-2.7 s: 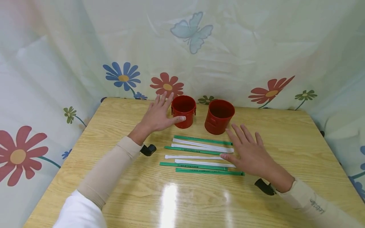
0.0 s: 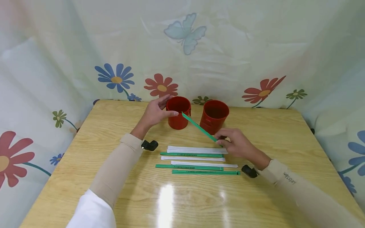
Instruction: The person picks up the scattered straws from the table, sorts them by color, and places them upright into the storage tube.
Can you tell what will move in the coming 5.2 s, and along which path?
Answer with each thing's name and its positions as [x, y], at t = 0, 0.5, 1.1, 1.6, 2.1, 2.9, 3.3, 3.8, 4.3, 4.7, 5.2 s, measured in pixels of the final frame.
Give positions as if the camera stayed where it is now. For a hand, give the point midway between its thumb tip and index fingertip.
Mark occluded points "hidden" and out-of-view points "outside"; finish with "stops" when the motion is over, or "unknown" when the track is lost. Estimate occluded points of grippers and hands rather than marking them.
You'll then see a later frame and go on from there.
green wrapped straw: [200, 127] [200, 110] [193, 97] [189, 83] [185, 73] [180, 74] [178, 75] [185, 93] stops
right hand: [225, 142] [215, 132] [208, 121] [200, 109] [193, 99] [188, 98] [186, 97] [191, 100] [204, 121] [217, 141] [223, 153]

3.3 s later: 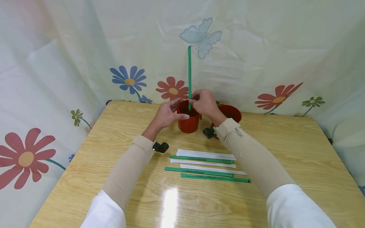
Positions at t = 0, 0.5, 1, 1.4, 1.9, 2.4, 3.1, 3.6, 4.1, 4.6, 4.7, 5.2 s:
green wrapped straw: [190, 79] [196, 97] stops
green wrapped straw: [202, 159] [202, 159] [202, 159] [202, 159] [202, 159] [201, 159] [202, 158] [207, 137] [212, 123] [210, 110] [210, 107] [208, 88]
right hand: [197, 101] [202, 104] [215, 126] [227, 147] [233, 158] [231, 163] [234, 164] [230, 159] [225, 151] [219, 139] [218, 137] [212, 119]

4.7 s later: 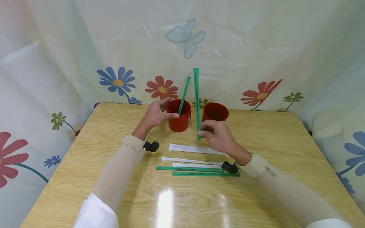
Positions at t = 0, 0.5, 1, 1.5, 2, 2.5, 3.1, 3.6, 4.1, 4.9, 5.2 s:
green wrapped straw: [198, 104] [195, 86] [191, 76] [186, 95] stops
green wrapped straw: [190, 169] [190, 169] [190, 169] [190, 169] [190, 169] [190, 169] [191, 171] [189, 174] [185, 151] [192, 106] [195, 90]
right hand: [207, 133] [200, 116] [196, 104] [193, 104] [200, 118] [214, 152] [216, 173] [216, 174] [213, 161] unknown

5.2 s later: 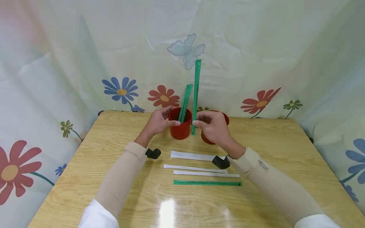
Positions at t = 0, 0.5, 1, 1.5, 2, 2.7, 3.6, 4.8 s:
green wrapped straw: [196, 97] [195, 86] [191, 88] [190, 104] stops
green wrapped straw: [208, 183] [208, 183] [208, 183] [208, 183] [208, 183] [207, 185] [196, 143] [195, 89]
right hand: [202, 122] [199, 108] [197, 111] [203, 136] [214, 171] [223, 187] [213, 149] [200, 97]

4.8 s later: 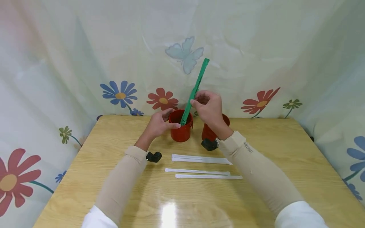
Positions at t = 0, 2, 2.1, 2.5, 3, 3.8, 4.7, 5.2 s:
green wrapped straw: [194, 91] [190, 107] stops
white wrapped straw: [209, 177] [209, 177] [209, 177] [209, 177] [210, 179] [226, 183] [237, 116] [231, 98]
left hand: [184, 115] [187, 114] [188, 112] [204, 112] [219, 117] [223, 119] stops

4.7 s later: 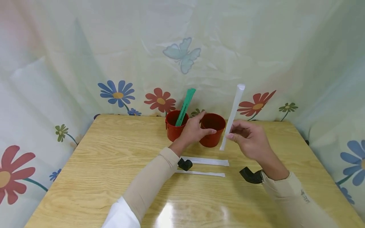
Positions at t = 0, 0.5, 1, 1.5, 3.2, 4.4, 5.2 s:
white wrapped straw: [232, 117] [226, 100] [205, 115] stops
white wrapped straw: [193, 172] [193, 172] [193, 172] [193, 172] [220, 112] [206, 114] [206, 114]
right hand: [235, 133] [229, 114] [225, 120] [216, 154] [226, 129] [220, 127] [218, 165]

